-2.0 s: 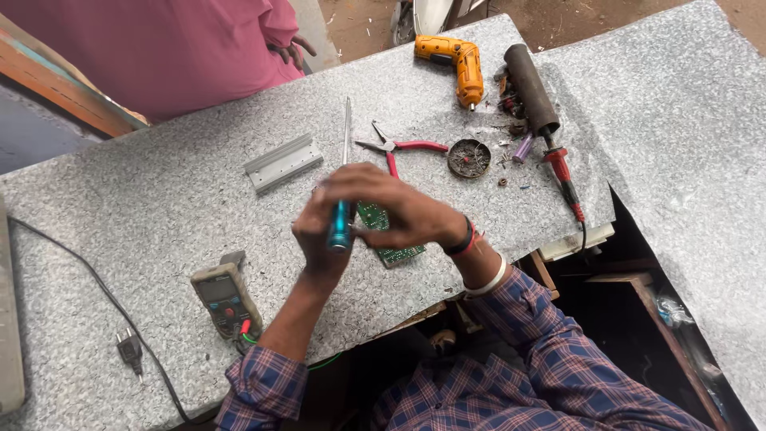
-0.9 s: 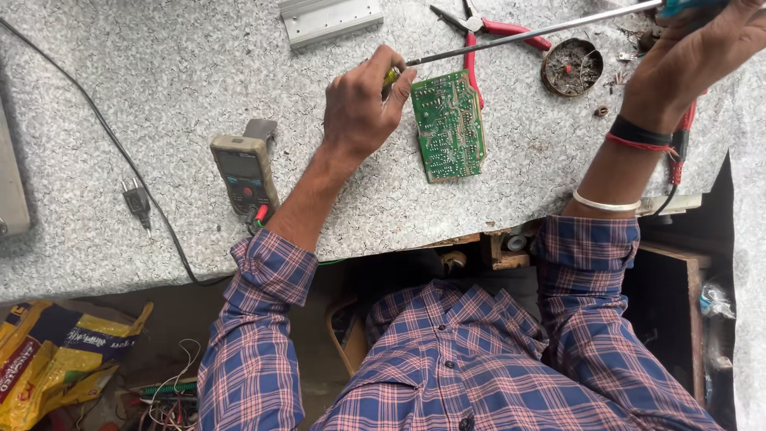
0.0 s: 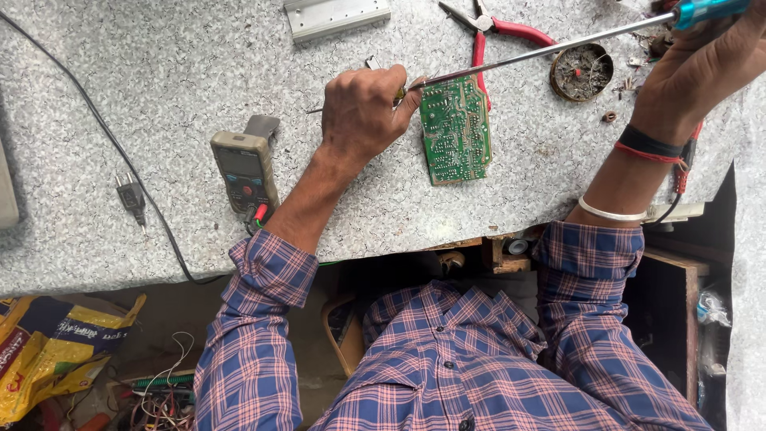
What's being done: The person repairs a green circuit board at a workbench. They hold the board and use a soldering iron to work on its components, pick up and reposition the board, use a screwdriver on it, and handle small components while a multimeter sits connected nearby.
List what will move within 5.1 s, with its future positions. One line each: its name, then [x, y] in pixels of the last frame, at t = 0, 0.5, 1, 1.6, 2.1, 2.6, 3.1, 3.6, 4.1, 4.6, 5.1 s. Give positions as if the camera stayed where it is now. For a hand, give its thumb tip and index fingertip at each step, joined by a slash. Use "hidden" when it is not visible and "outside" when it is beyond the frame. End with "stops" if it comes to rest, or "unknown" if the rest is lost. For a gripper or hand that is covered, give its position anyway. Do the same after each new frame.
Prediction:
long teal-handled screwdriver: [592, 36] [590, 38] [605, 42] [613, 60] [614, 78] [607, 83] [608, 75] [608, 70] [607, 66] [602, 70] [607, 83]
small yellow screwdriver: [396, 97] [397, 97] [395, 96] [400, 103] [423, 118] [417, 110] [419, 112] [419, 112] [416, 114] [418, 123] [414, 128]
left hand: [430, 89]/[393, 99] [428, 94]/[388, 104] [412, 80]/[381, 106] [415, 89]/[397, 115] [430, 108]/[415, 130] [421, 87]/[407, 112] [434, 99]/[416, 122] [446, 98]/[409, 131] [451, 107]/[405, 131] [451, 123]/[409, 137] [434, 124]/[411, 142]
right hand: outside outside outside outside outside outside/[763, 52] outside/[754, 41] outside outside outside/[760, 39] outside/[762, 63]

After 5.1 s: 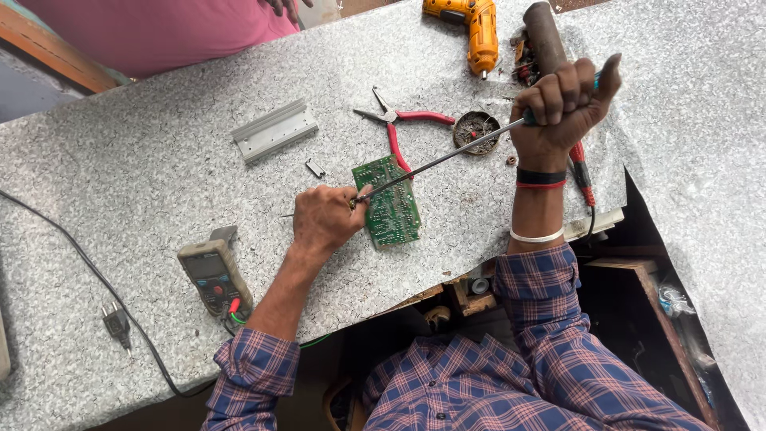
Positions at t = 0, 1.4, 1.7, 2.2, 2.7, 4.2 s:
long teal-handled screwdriver: [488, 136] [491, 129] [485, 131] [483, 137] [532, 98] [676, 121]
small yellow screwdriver: [353, 202] [347, 195] [342, 190] [337, 186] [328, 177] [344, 168]
left hand: [368, 195]/[354, 214] [357, 178]/[351, 194] [347, 170]/[340, 191] [336, 164]/[332, 190] [345, 159]/[327, 171] [363, 165]/[347, 151]
right hand: [622, 65]/[585, 102] [604, 66]/[570, 108] [604, 68]/[569, 105] [598, 74]/[563, 113] [614, 63]/[579, 53] [359, 155]/[360, 148]

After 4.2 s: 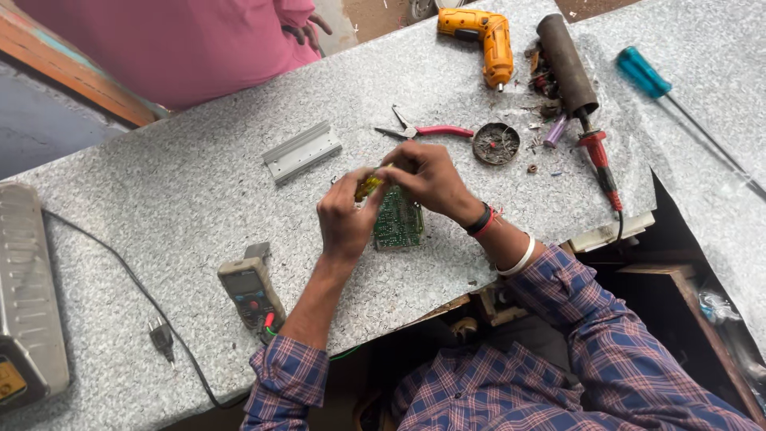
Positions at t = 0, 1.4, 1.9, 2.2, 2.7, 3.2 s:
small yellow screwdriver: [369, 186] [394, 187] [423, 175] [432, 157] [425, 162] [425, 159]
left hand: [386, 182]/[371, 169] [389, 199]/[386, 197] [383, 195]/[379, 193] [376, 185]/[363, 166] [379, 190]/[366, 165] [363, 180]/[358, 167]
right hand: [382, 172]/[383, 166] [388, 201]/[383, 192] [393, 188]/[389, 185] [401, 163]/[394, 163] [396, 167]/[389, 165] [399, 159]/[386, 151]

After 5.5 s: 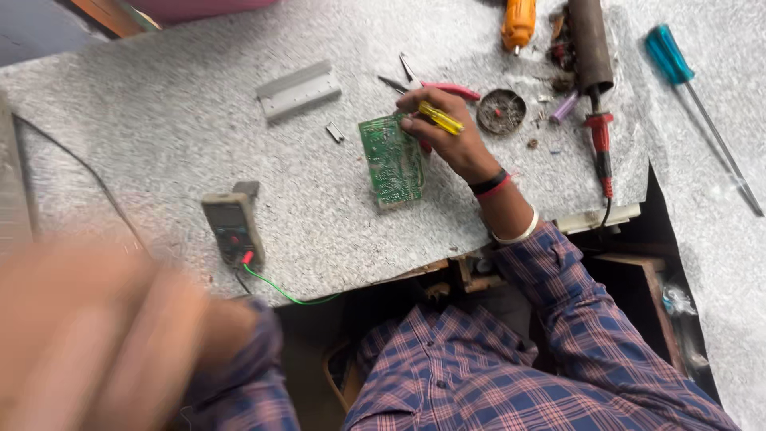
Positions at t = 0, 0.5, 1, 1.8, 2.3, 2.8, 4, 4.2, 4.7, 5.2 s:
small yellow screwdriver: [433, 115] [441, 108] [432, 120] [450, 123] [450, 128] [464, 118] [448, 131] stops
right hand: [406, 125]/[403, 108] [411, 114]/[406, 100] [402, 120]/[398, 114] [429, 111]/[405, 117] [422, 126]/[407, 125] [432, 113]/[420, 118] [420, 134]/[410, 128] [420, 137]/[411, 132] [422, 136]/[412, 132] [425, 129]/[416, 128]

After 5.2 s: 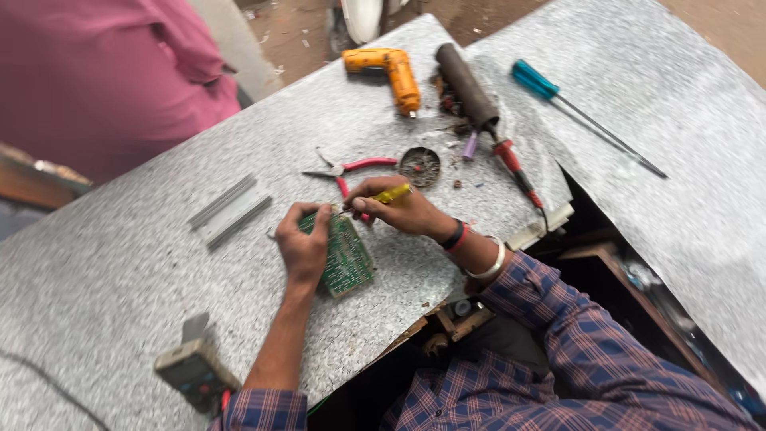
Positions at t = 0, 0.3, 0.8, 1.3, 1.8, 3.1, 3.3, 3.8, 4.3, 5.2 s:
small yellow screwdriver: [383, 198] [364, 200] [357, 219] [370, 193] [371, 201] [391, 172] [384, 178] [384, 179] [370, 209] [368, 205]
green circuit board: [341, 254] [340, 250] [328, 244] [344, 225] [343, 219] [346, 209] [336, 209] [334, 210] [346, 204] [338, 220]
left hand: [327, 207]/[323, 210] [321, 211]/[319, 214] [295, 208]/[296, 206] [306, 208]/[313, 199] [337, 216]/[316, 202] [336, 213]/[319, 217] [330, 211]/[314, 217] [324, 211]/[306, 210] [356, 221]/[343, 204] [337, 217]/[331, 214]
right hand: [358, 205]/[349, 206] [353, 213]/[354, 218] [356, 236]/[351, 234] [357, 211]/[361, 216] [356, 217]/[360, 214] [369, 181]/[372, 185] [363, 197]/[364, 188] [364, 199]/[366, 194] [362, 219]/[362, 210] [355, 219]/[345, 187]

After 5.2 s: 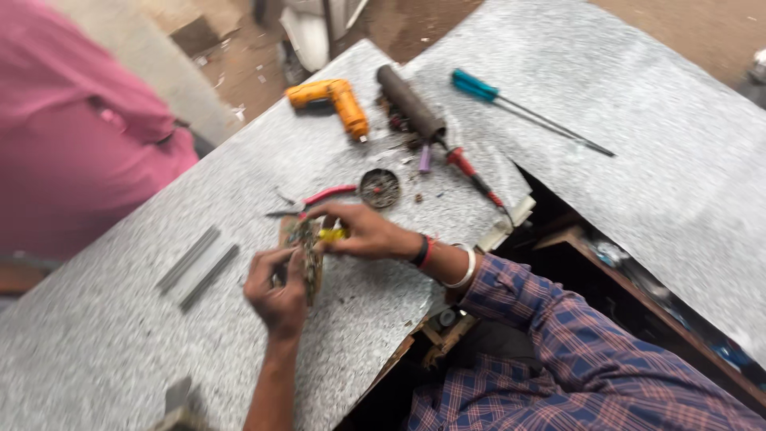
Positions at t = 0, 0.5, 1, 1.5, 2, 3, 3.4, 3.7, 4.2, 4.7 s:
small yellow screwdriver: [332, 235] [340, 229] [352, 253] [342, 261] [337, 257] [336, 264] [340, 263] [344, 261] [347, 256] [349, 250]
green circuit board: [304, 255] [304, 243] [302, 237] [293, 242] [290, 243] [290, 249] [295, 252] [296, 250] [301, 246] [300, 240]
left hand: [302, 252]/[296, 251] [293, 253]/[273, 246] [315, 272]/[290, 257] [292, 272]/[274, 267] [286, 269]/[275, 266] [294, 274]/[284, 267] [302, 280]/[294, 272] [307, 276]/[300, 267] [311, 272]/[304, 258] [311, 263]/[296, 253]
right hand: [320, 251]/[306, 221] [319, 250]/[309, 216] [327, 275]/[306, 250] [323, 271]/[300, 257] [317, 264]/[311, 255] [316, 269]/[311, 258] [323, 274]/[314, 264] [323, 268]/[319, 259] [325, 263]/[317, 255] [325, 254]/[318, 247]

